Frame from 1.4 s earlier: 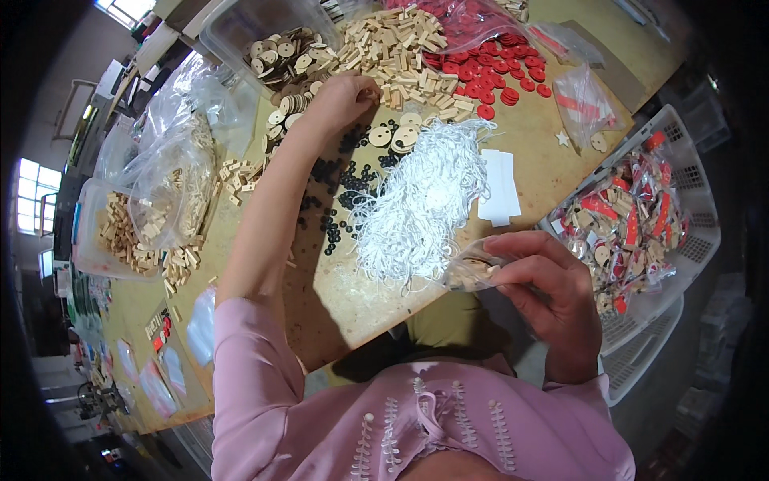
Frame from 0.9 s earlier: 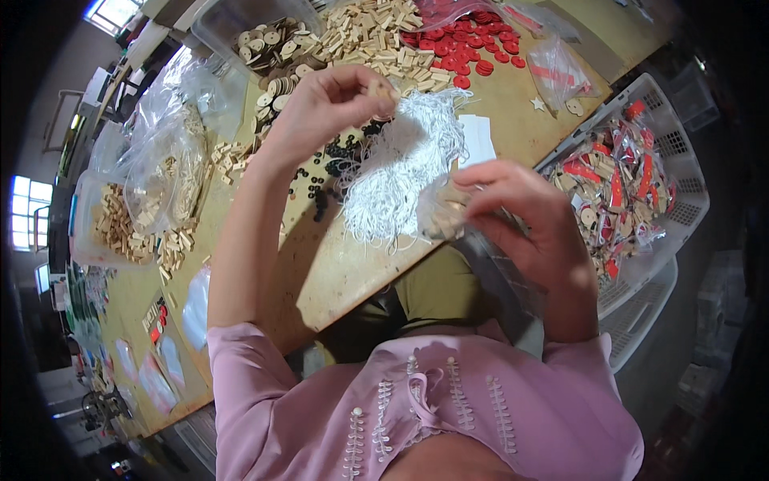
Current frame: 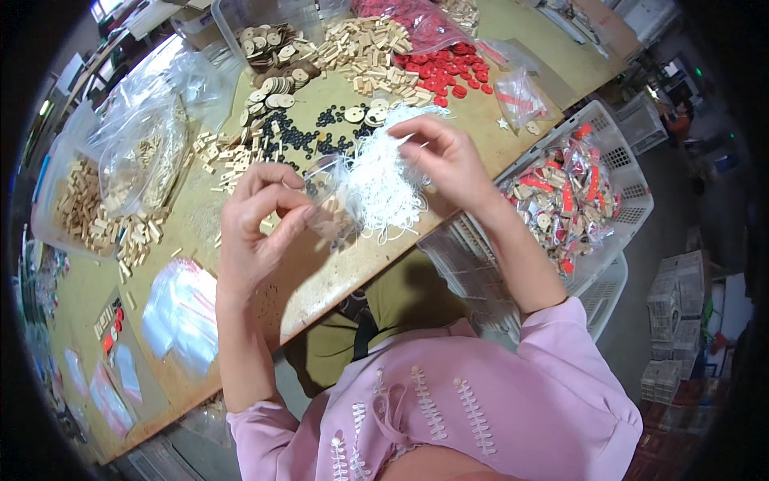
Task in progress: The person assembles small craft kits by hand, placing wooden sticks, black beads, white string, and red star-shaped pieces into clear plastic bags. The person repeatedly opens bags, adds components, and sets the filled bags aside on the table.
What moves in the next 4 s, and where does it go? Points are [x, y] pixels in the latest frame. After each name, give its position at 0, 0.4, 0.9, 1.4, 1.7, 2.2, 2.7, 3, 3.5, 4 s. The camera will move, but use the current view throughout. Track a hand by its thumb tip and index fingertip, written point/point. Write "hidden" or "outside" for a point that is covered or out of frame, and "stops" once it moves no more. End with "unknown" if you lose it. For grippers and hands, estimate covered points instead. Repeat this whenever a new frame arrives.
small clear plastic kit bag: [330, 207] [313, 207] [319, 202] [323, 209] [324, 203] [314, 207] [313, 209] [331, 210] [331, 220] [333, 219]
red plastic discs: hidden hidden [459, 94] [336, 186] [325, 192] [317, 202] [312, 206] [328, 207] [328, 210] hidden
red strip with yellow stars: hidden hidden hidden hidden hidden [455, 172] [472, 145] [403, 146] [334, 170] [337, 205]
left hand: [312, 210]/[308, 203] [305, 214]/[304, 207] [312, 214]/[310, 204] [321, 218]/[321, 203] [317, 215]/[317, 201] [293, 206]/[291, 199] [297, 210]/[296, 205] [319, 225]/[318, 214] [324, 231]/[326, 215] [323, 231]/[325, 215]
right hand: [403, 146]/[395, 132] [455, 97]/[466, 84] [454, 91]/[452, 85] [349, 180]/[339, 172] [363, 165]/[354, 154] [464, 185]/[462, 164] [491, 145]/[486, 141] [449, 120]/[435, 106] [382, 140]/[351, 137] [350, 177]/[328, 181]

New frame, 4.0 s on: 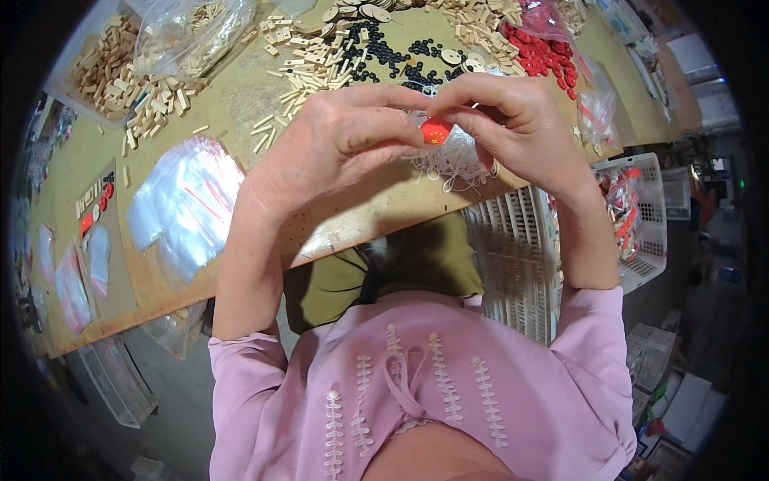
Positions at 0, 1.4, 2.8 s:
small clear plastic kit bag: [428, 142] [404, 188] [468, 221]
red strip with yellow stars: [436, 130] [402, 190] [471, 218]
left hand: [412, 150]/[422, 134] [416, 168]/[414, 154] [464, 256]/[465, 189]
right hand: [462, 108]/[438, 101] [436, 177]/[438, 164] [499, 216]/[488, 210]

